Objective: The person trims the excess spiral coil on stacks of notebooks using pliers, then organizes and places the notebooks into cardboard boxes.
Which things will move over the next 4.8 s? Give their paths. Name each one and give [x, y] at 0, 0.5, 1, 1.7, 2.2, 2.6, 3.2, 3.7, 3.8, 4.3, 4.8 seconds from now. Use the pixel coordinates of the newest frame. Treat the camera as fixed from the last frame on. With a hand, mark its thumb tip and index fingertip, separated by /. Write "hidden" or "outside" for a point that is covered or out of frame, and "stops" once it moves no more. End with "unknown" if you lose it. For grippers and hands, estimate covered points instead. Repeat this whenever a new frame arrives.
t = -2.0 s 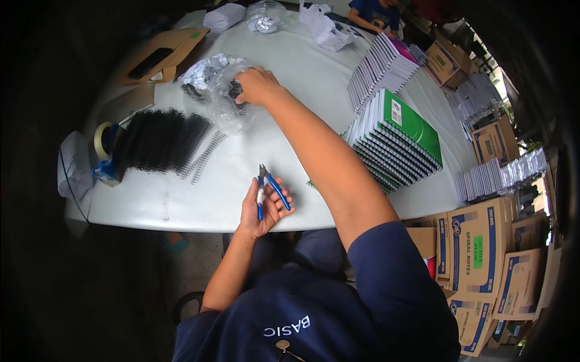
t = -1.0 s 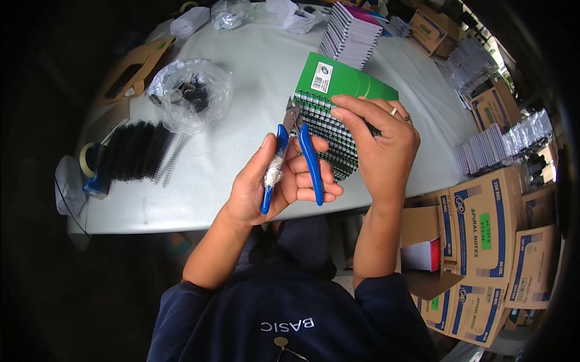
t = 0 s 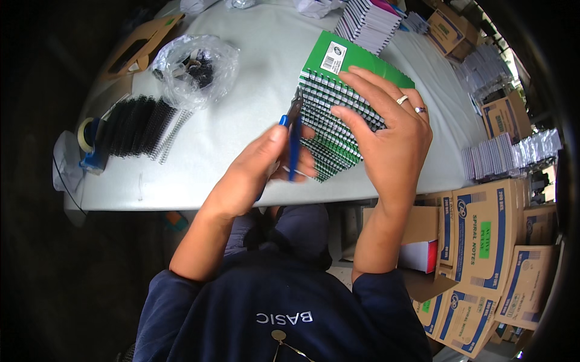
blue-handled cutting pliers: [292, 131] [289, 136] [290, 120] [288, 124] [287, 128] [287, 140] [286, 129] [287, 137] [289, 152] [283, 154] [283, 140]
left hand: [275, 119]/[308, 134] [265, 111]/[323, 135] [299, 133]/[284, 123] [295, 133]/[286, 123] [294, 134]/[293, 132] [258, 124]/[306, 146] [297, 137]/[289, 137] [290, 143]/[293, 140] [277, 138]/[309, 152] [264, 138]/[309, 154] [288, 145]/[286, 142]
right hand: [343, 106]/[347, 80] [347, 104]/[354, 81] [343, 112]/[348, 78] [347, 115]/[343, 75] [349, 120]/[341, 72] [350, 126]/[340, 70] [344, 131]/[335, 70] [341, 133]/[330, 72] [341, 134]/[331, 74] [347, 130]/[327, 77] [345, 135]/[334, 72]

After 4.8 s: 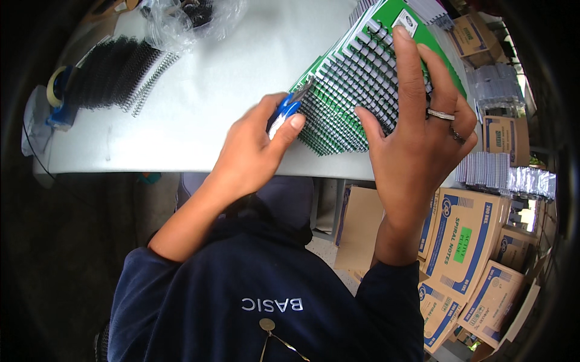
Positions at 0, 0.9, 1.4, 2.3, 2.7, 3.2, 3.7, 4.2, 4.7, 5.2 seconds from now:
blue-handled cutting pliers: [290, 104] [236, 119] [218, 108] [220, 108] [254, 113] [282, 128] [277, 128] [277, 121] stops
stack of green spiral notebooks: [369, 81] [369, 81] [369, 81] [373, 85] [381, 87] [379, 84] [383, 85] stops
left hand: [298, 113]/[291, 106] [217, 98]/[250, 104] [212, 92]/[233, 97] [208, 96]/[237, 101] [237, 99]/[279, 111] [261, 107]/[306, 130] [259, 106]/[305, 132] [264, 112]/[297, 121] [263, 108]/[302, 125] [260, 106]/[298, 129]
right hand: [370, 116]/[392, 43] [360, 151]/[416, 142] [335, 156]/[391, 143] [346, 143]/[396, 104] [354, 136]/[406, 109] [342, 132]/[382, 108] [345, 134]/[378, 110] [345, 135]/[371, 106] stops

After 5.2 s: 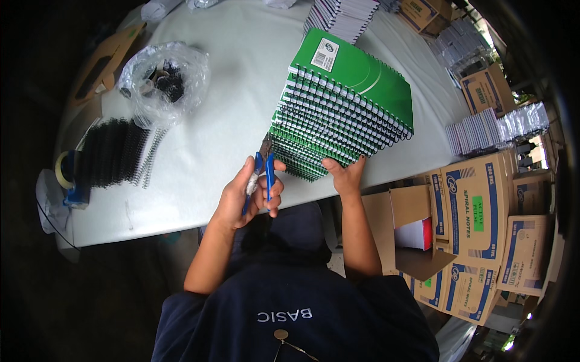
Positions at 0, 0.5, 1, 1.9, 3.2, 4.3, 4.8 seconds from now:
blue-handled cutting pliers: [264, 167] [267, 167] [265, 175] [264, 176] [262, 181] [263, 186] [261, 173]
left hand: [246, 159]/[282, 167] [259, 162]/[278, 168] [249, 162]/[286, 168] [254, 166]/[278, 170] [247, 165]/[279, 176] [252, 173]/[279, 183] [264, 176]/[259, 185]
right hand: [324, 160]/[342, 124] [321, 160]/[345, 126] [313, 163]/[328, 133] [311, 167]/[328, 140] [308, 167]/[319, 144] [303, 174]/[313, 150] [301, 173]/[312, 150]

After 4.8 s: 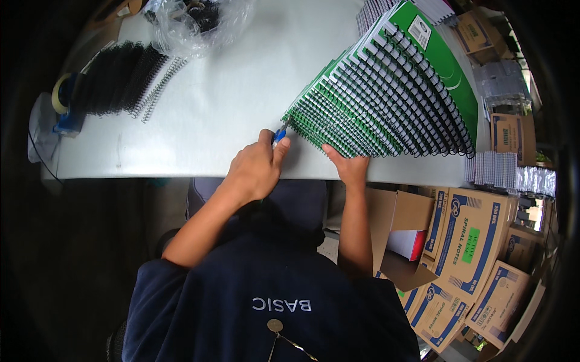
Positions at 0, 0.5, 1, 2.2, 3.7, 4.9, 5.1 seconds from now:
blue-handled cutting pliers: [280, 135] [278, 133] [274, 148] [268, 146] [226, 103] [212, 100] [212, 100]
stack of green spiral notebooks: [390, 92] [389, 94] [389, 90] [378, 85] [356, 79] [311, 5] outside
left hand: [284, 139]/[274, 147] [279, 134]/[277, 149] [269, 132]/[283, 155] [259, 122]/[282, 150] [223, 116]/[209, 91] [302, 79]/[278, 39] [305, 66]/[279, 27]
right hand: [323, 147]/[341, 126] [321, 146]/[337, 127] [319, 147]/[334, 128] [314, 152]/[333, 128] [323, 162]/[364, 121] [316, 86]/[342, 60] [358, 70]/[370, 60]

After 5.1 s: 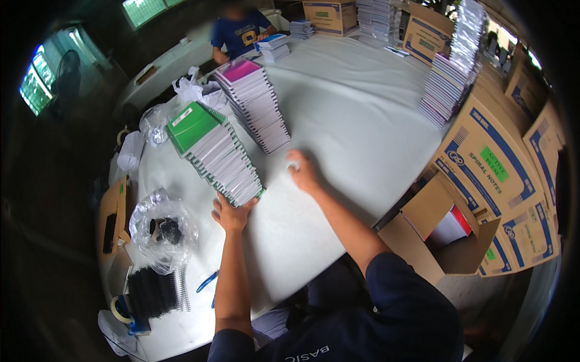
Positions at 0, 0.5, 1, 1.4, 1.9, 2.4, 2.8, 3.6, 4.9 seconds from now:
stack of green spiral notebooks: [214, 154] [218, 129] [218, 126] [218, 127] [221, 120] [228, 119] [228, 119] [225, 118] [245, 132]
stack of purple spiral notebooks: [254, 105] [258, 103] [258, 103] [258, 104] [258, 101] [262, 101] [262, 101] [259, 101] [278, 111]
left hand: [256, 203]/[219, 192] [253, 175]/[224, 162] [257, 171]/[232, 156] [248, 172]/[238, 157] [183, 114]/[198, 109] [298, 238]/[274, 219] [299, 224]/[280, 206] [251, 171]/[228, 160] [320, 200]/[301, 182]
right hand: [289, 168]/[289, 152] [296, 106]/[286, 112] [287, 108]/[276, 111] [287, 108]/[277, 108] [287, 89]/[267, 77] [330, 98]/[303, 54] [375, 175]/[370, 156] [285, 150]/[292, 134] [373, 236]/[378, 215]

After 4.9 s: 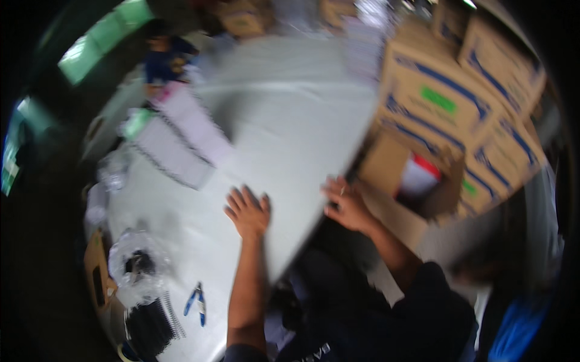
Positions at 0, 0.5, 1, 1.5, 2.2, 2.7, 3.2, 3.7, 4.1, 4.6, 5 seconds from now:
left hand: [263, 197]/[240, 187] [293, 193]/[271, 178] [297, 193]/[276, 178] [289, 196]/[271, 181] [290, 197]/[271, 181] unknown
right hand: [327, 212]/[324, 190] [402, 181]/[401, 180] [399, 159]/[396, 163] [434, 170]/[424, 170] [435, 159]/[428, 156] [432, 159]/[426, 157] [433, 165]/[427, 162] [430, 164]/[424, 162] [433, 167]/[426, 166] stops

